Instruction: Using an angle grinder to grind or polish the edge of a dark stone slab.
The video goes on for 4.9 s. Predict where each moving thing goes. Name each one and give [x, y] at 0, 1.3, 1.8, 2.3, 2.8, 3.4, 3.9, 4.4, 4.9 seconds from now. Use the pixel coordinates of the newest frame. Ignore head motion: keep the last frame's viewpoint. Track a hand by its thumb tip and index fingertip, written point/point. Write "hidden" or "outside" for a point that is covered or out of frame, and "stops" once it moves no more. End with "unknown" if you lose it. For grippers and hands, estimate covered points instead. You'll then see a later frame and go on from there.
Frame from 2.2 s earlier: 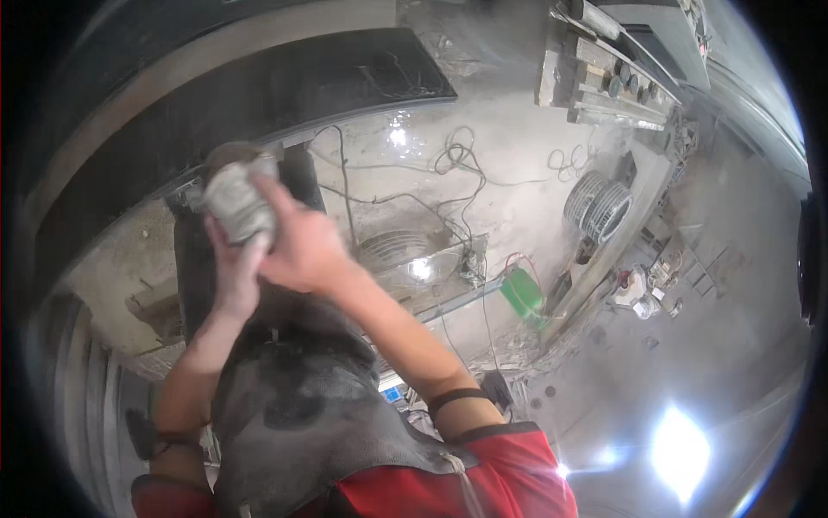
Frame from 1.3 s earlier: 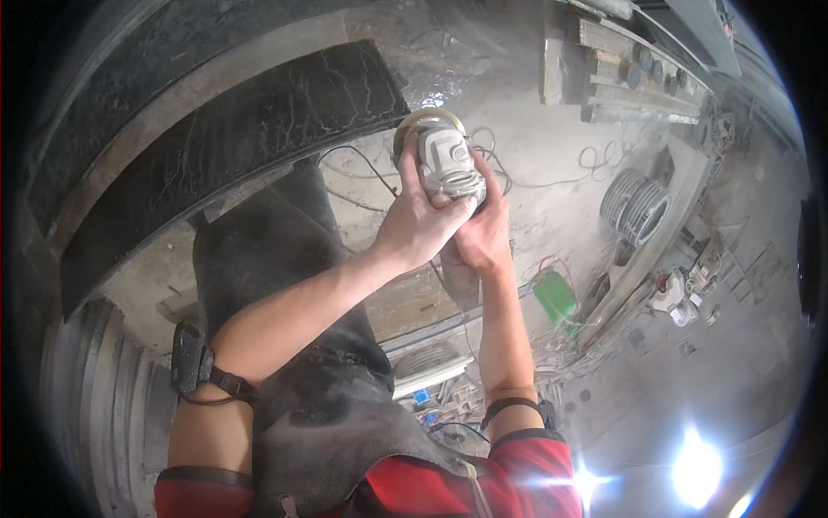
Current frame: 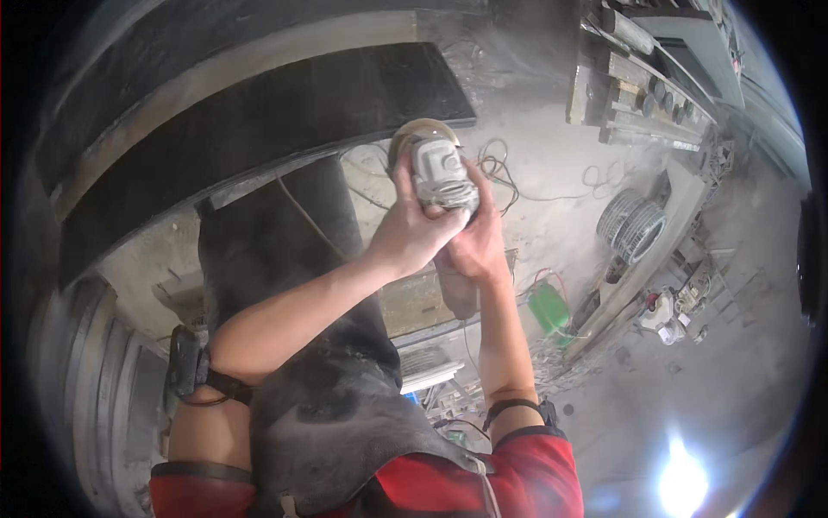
angle grinder: [442, 181] [431, 191] [121, 283] [171, 263] [196, 260] [79, 313] [163, 277] [74, 320] [78, 317]
thin yellowish water hose: [308, 218] [275, 231] hidden hidden hidden [122, 315] [116, 320] [110, 325] [104, 331]
left hand: [459, 211]/[399, 151] [447, 226]/[396, 153] [130, 305]/[121, 266] [177, 289]/[168, 237] [203, 296]/[190, 228] [85, 326]/[80, 297] [165, 317]/[156, 243] [78, 335]/[74, 306] [84, 334]/[77, 299]
right hand: [426, 211]/[462, 158] [419, 204]/[463, 170] [125, 315]/[126, 259] [166, 299]/[184, 234] [181, 282]/[210, 234] [86, 337]/[80, 293] [153, 295]/[182, 255] [81, 344]/[72, 304] [84, 342]/[81, 300]

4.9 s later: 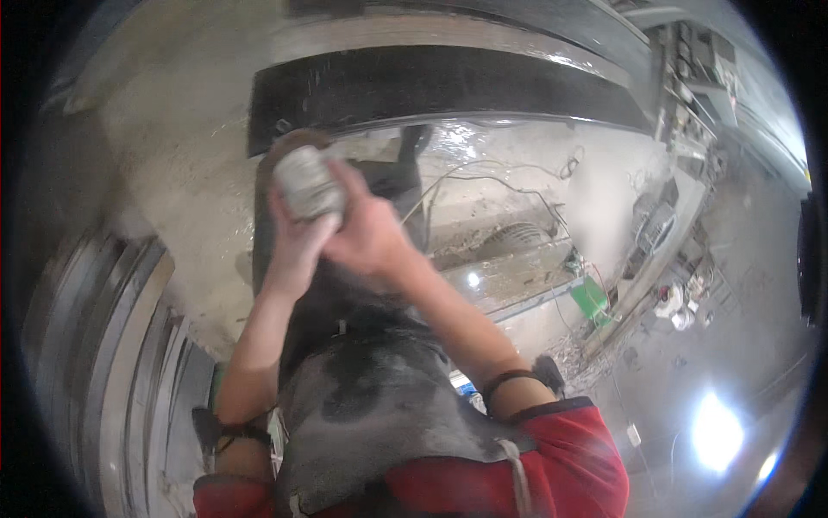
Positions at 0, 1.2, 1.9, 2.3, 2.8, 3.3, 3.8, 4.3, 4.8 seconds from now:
angle grinder: [309, 188] [543, 296] [585, 106] outside outside outside [635, 36] [602, 134] [496, 205]
thin yellowish water hose: [420, 201] hidden [528, 1] outside outside outside outside [596, 92] [556, 107]
left hand: [329, 213]/[291, 169] [465, 293]/[458, 273] [544, 28]/[547, 20] outside outside outside [600, 11]/[591, 17] [573, 100]/[557, 94] [560, 91]/[560, 81]
right hand: [315, 230]/[340, 160] [556, 300]/[548, 288] [582, 100]/[597, 110] outside outside outside [645, 33]/[637, 46] [616, 135]/[595, 144] [497, 196]/[496, 219]

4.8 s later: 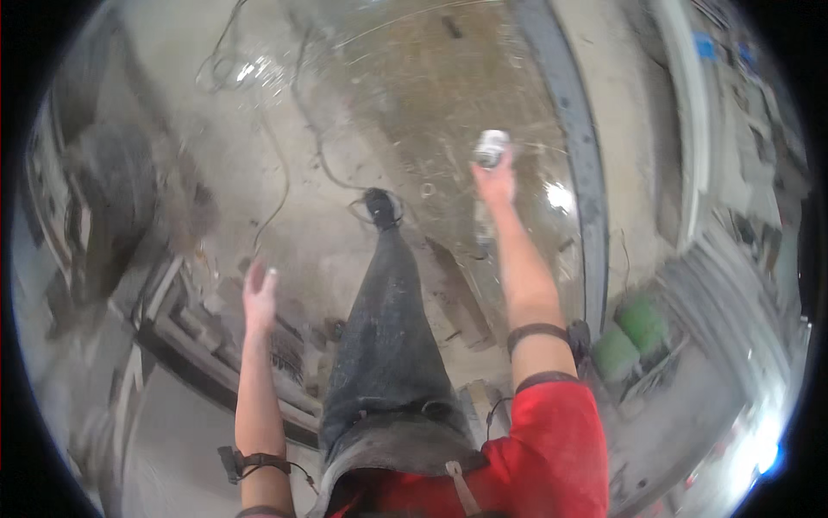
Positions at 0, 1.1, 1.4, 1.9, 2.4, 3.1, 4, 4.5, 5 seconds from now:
long black stone slab: [213, 363] [259, 371] [276, 369] [285, 427] [222, 509] [49, 378] [230, 377] [280, 444] [251, 438]
left hand: [270, 271]/[257, 259] [300, 427]/[301, 409] [301, 414]/[304, 403] [298, 478]/[299, 469] outside unknown
right hand: [473, 166]/[513, 144] [231, 376]/[239, 353] [213, 364]/[219, 352] [220, 392]/[230, 391] [210, 479]/[171, 452] [120, 458]/[126, 444] [192, 464]/[194, 438] [234, 446]/[237, 430] [225, 433]/[230, 426]

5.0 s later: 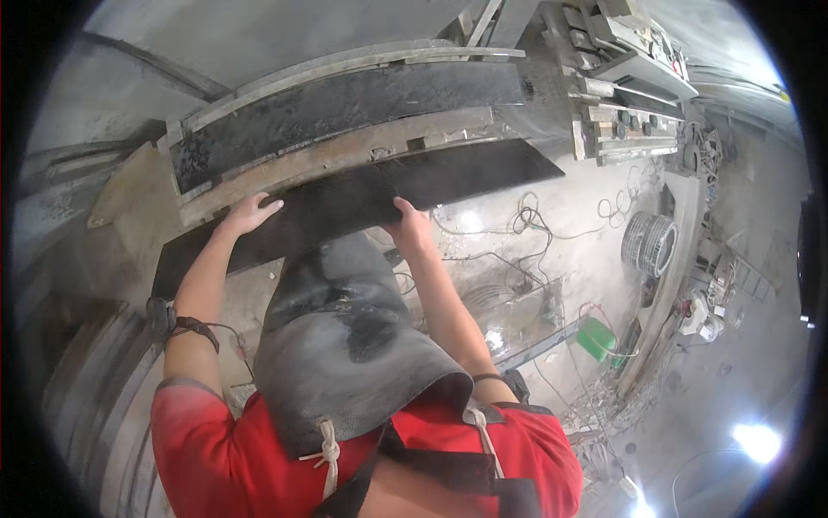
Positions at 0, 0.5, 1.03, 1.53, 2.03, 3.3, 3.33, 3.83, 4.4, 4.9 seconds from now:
angle grinder: hidden hidden [451, 355] [451, 355] [451, 355] [442, 344] [444, 343] [513, 339] [513, 328] [521, 311]
long black stone slab: [349, 201] [356, 182] [429, 155] stops
thin yellowish water hose: hidden hidden [423, 228] [423, 228] [423, 228] [427, 217] [433, 214] [476, 271] hidden hidden
left hand: [281, 203]/[264, 195] [296, 239]/[302, 201] [299, 236]/[301, 202] [372, 284]/[371, 266] [357, 254]/[360, 239] [459, 296]/[462, 284] [458, 296]/[458, 285] [476, 342]/[475, 331] [478, 353]/[487, 338] [488, 345]/[494, 329]
right hand: [399, 197]/[390, 196] [366, 203]/[373, 192] [406, 280]/[402, 279] [410, 343]/[404, 345] [410, 240]/[425, 247] [437, 337]/[440, 345] [435, 335]/[437, 341] [503, 364]/[508, 344] outside [551, 517]/outside

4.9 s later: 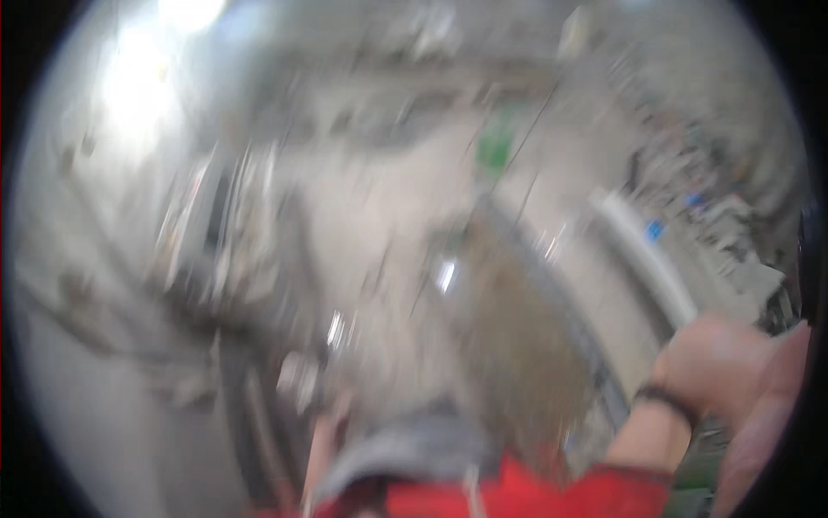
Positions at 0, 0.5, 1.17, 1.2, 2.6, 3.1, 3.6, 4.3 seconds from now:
angle grinder: [304, 386] [328, 381] [404, 376] [411, 380] [360, 302] [395, 342] [415, 433] [365, 293]
thin yellowish water hose: hidden hidden hidden hidden [460, 394] [477, 393] [530, 409] [457, 377]
left hand: [360, 395]/[355, 385] [375, 399]/[372, 384] [434, 401]/[431, 398] [439, 408]/[438, 409] [441, 323]/[416, 317] [405, 366]/[388, 371] [433, 431]/[425, 446] [359, 284]/[356, 318]
right hand: [549, 273]/[594, 180] [569, 241]/[610, 164] [415, 410]/[408, 369] [416, 416]/[408, 380] [334, 288]/[342, 305] [409, 352]/[382, 333] [442, 431]/[405, 422] [365, 300]/[346, 286]

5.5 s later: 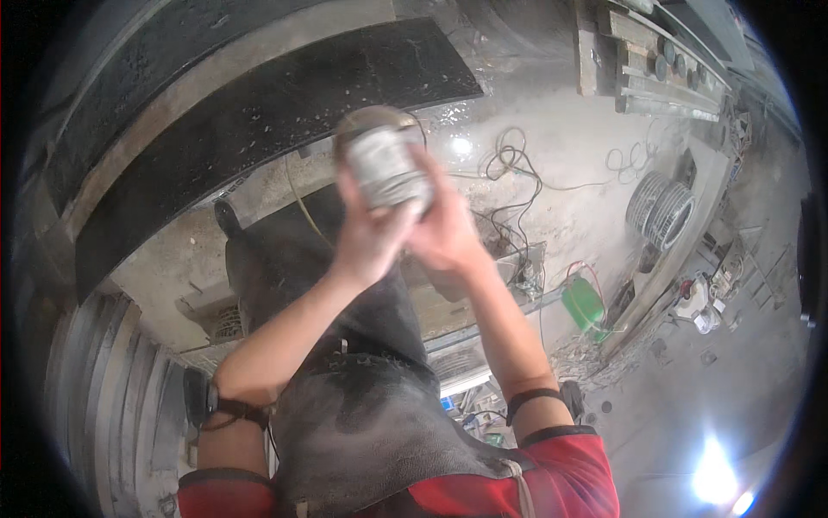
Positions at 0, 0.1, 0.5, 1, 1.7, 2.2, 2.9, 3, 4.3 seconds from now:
angle grinder: [388, 175] [359, 190] [493, 160] [512, 158] [484, 163] [197, 252] [353, 201] [347, 207] [233, 256]
thin yellowish water hose: [304, 207] [313, 206] [347, 200] [359, 191] [351, 205] [295, 228] [238, 255] [229, 256] [191, 284]
left hand: [414, 200]/[375, 145] [381, 205]/[337, 161] [513, 185]/[452, 123] [530, 185]/[463, 125] [505, 191]/[440, 130] [208, 277]/[189, 235] [369, 235]/[329, 168] [360, 232]/[313, 157] [234, 284]/[216, 210]
right hand: [384, 212]/[415, 145] [363, 232]/[381, 157] [475, 177]/[510, 138] [493, 179]/[522, 131] [470, 186]/[501, 134] [194, 292]/[205, 228] [328, 222]/[381, 175] [325, 217]/[381, 171] [216, 269]/[254, 223]

